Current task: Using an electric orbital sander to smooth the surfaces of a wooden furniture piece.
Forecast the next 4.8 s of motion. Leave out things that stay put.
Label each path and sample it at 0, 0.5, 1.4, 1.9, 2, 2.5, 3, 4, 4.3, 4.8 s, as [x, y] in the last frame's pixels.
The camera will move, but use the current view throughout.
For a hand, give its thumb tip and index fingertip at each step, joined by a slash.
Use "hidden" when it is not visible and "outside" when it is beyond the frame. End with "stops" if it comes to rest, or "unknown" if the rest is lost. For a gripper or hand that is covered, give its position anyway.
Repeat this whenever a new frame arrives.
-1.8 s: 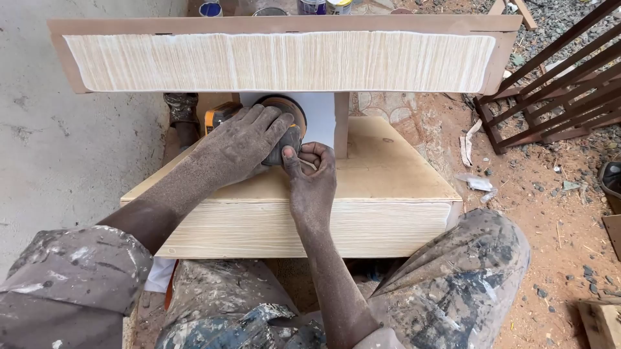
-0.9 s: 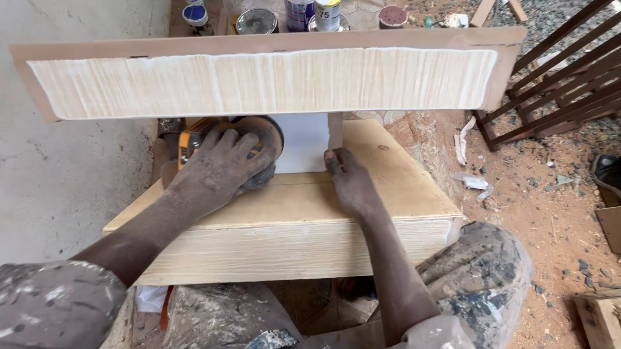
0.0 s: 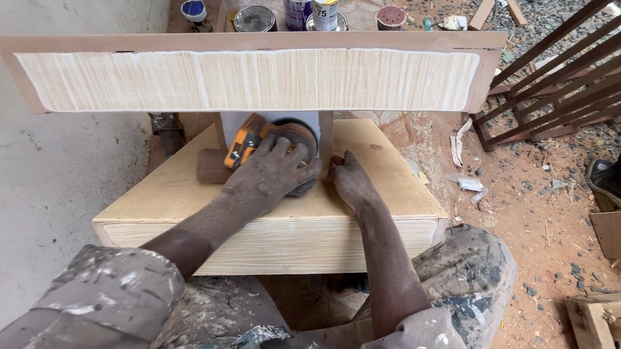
orange and black orbital sander: [274, 152] [255, 149] [206, 147] [266, 147] [248, 145] [218, 134] [258, 138] [234, 126] [248, 147] [245, 133]
left hand: [290, 182]/[310, 165] [270, 176]/[295, 162] [212, 176]/[232, 166] [274, 172]/[302, 151] [252, 170]/[278, 147] [244, 142]/[231, 105] [282, 147]/[272, 107] [260, 143]/[203, 137] [248, 142]/[228, 165] [232, 127]/[212, 150]
right hand: [323, 179]/[344, 153] [328, 177]/[345, 152] [332, 158]/[344, 148] [348, 139]/[347, 153] [341, 137]/[344, 148] [338, 137]/[337, 147] [301, 148]/[315, 134] [257, 139]/[266, 117] [284, 133]/[279, 122] [280, 122]/[299, 100]

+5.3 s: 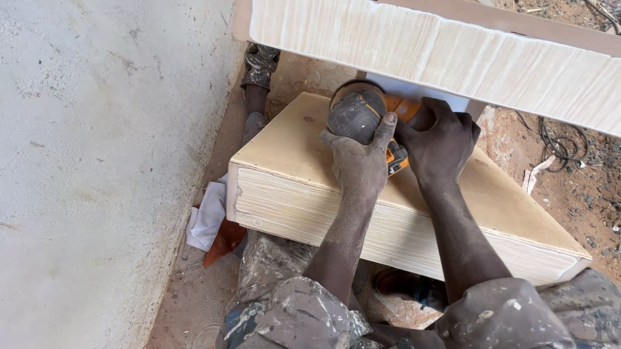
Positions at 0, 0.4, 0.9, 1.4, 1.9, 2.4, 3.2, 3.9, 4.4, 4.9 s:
orange and black orbital sander: [369, 118] [382, 102] [370, 96] [378, 132] [380, 131] [383, 128] [398, 121] [419, 114] [418, 120] [393, 114]
left hand: [397, 113]/[333, 125] [406, 93]/[354, 98] [395, 83]/[345, 91] [388, 115]/[366, 163] [388, 111]/[364, 163] [380, 120]/[381, 165] [432, 121]/[362, 103] [449, 111]/[387, 65] [456, 122]/[394, 86] [425, 115]/[374, 80]
right hand: [394, 119]/[425, 105] [400, 143]/[428, 144] [405, 141]/[426, 136] [427, 136]/[426, 119] [417, 134]/[425, 116] [395, 136]/[417, 126] [396, 174]/[409, 182] [412, 170]/[407, 174] [451, 153]/[452, 149] [423, 167]/[424, 147]

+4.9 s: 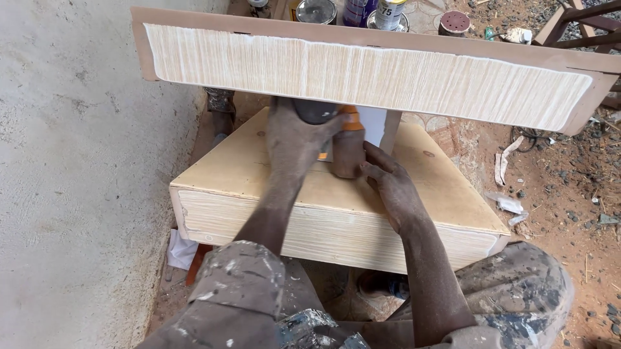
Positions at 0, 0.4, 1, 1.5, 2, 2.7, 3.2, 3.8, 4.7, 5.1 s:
orange and black orbital sander: [325, 118] [348, 126] [336, 123] [361, 125] [308, 118] [313, 116] [367, 124] [366, 119] [366, 125] [307, 115]
left hand: [350, 116]/[304, 89] [352, 126]/[320, 105] [342, 120]/[310, 103] [363, 125]/[344, 100] [307, 128]/[280, 109] [324, 118]/[289, 106] [365, 130]/[346, 114] [362, 125]/[339, 102] [362, 133]/[338, 107] [315, 130]/[270, 91]
right hand: [360, 164]/[364, 144] [379, 147]/[375, 149] [349, 170]/[361, 154] [346, 182]/[357, 155] [334, 185]/[342, 154] [341, 171]/[352, 149] [361, 166]/[362, 154] [357, 166]/[355, 158] [357, 168]/[351, 161] [361, 165]/[357, 150]

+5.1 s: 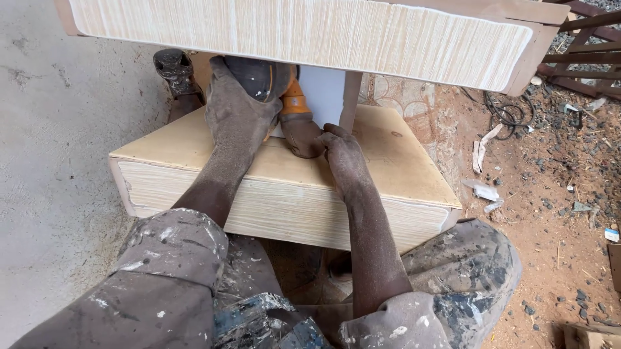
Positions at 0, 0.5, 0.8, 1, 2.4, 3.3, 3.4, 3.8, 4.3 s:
orange and black orbital sander: [267, 87] [249, 85] [261, 101] [275, 112] [335, 129] [296, 124] [332, 130] [320, 126] [208, 110]
left hand: [277, 103]/[226, 61] [258, 95]/[211, 54] [250, 114]/[252, 71] [251, 117]/[277, 100] [337, 126]/[352, 122] [288, 126]/[307, 119] [336, 129]/[352, 121] [313, 130]/[336, 119] [202, 114]/[209, 104]
right hand: [323, 140]/[324, 127] [266, 154]/[269, 147] [218, 164]/[225, 150] [273, 176]/[281, 164] [395, 158]/[407, 144] [451, 142]/[439, 149] [454, 144]/[439, 150] [457, 142]/[442, 150] [404, 141]/[406, 133]

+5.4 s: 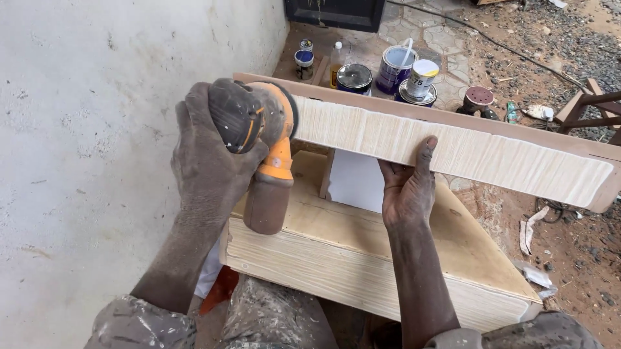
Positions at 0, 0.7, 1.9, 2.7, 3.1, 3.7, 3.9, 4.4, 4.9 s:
orange and black orbital sander: [257, 131] [231, 133] [301, 146] [293, 137] [361, 138] [576, 160] outside [459, 156] [411, 155]
wooden pedestal furniture piece: [367, 184] [361, 186] [364, 189] [359, 187] [384, 185] [396, 184] [396, 179] [381, 181] [382, 181]
left hand: [273, 136]/[213, 85] [243, 132]/[191, 84] [325, 152]/[281, 91] [327, 136]/[284, 79] [378, 139]/[365, 67] [603, 166]/outside outside [489, 151]/[514, 81] [433, 134]/[426, 87]
right hand: [433, 149]/[415, 143] [426, 147]/[412, 137] [436, 149]/[422, 136] [430, 148]/[411, 138] outside/[573, 155] [612, 180]/[582, 154] [607, 167]/[580, 142] [600, 179]/[578, 160] [603, 182]/[567, 161]

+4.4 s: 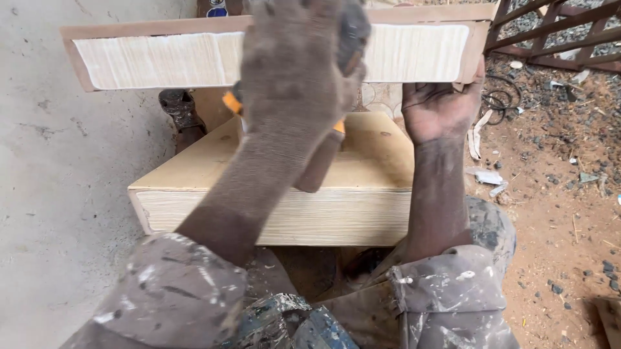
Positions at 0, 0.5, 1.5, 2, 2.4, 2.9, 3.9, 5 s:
orange and black orbital sander: [320, 68] [263, 76] [283, 77] [219, 91] [331, 86] [397, 76] [123, 95] [198, 230]
wooden pedestal furniture piece: [286, 121] [288, 120] [285, 121] [284, 118] [302, 118] [283, 116] [275, 122] [266, 104]
left hand: [357, 57]/outside [288, 50]/outside [317, 84]/[288, 6] [225, 72]/[179, 35] [351, 75]/[337, 1] [477, 52]/[492, 29] [118, 77]/[51, 33] [225, 236]/[167, 208]
right hand: [479, 64]/[458, 49] [481, 66]/[449, 53] [478, 70]/[455, 62] [480, 69]/[446, 58] [482, 70]/[448, 56] [474, 66]/[439, 52] [364, 60]/[362, 52] [237, 150]/[267, 154]

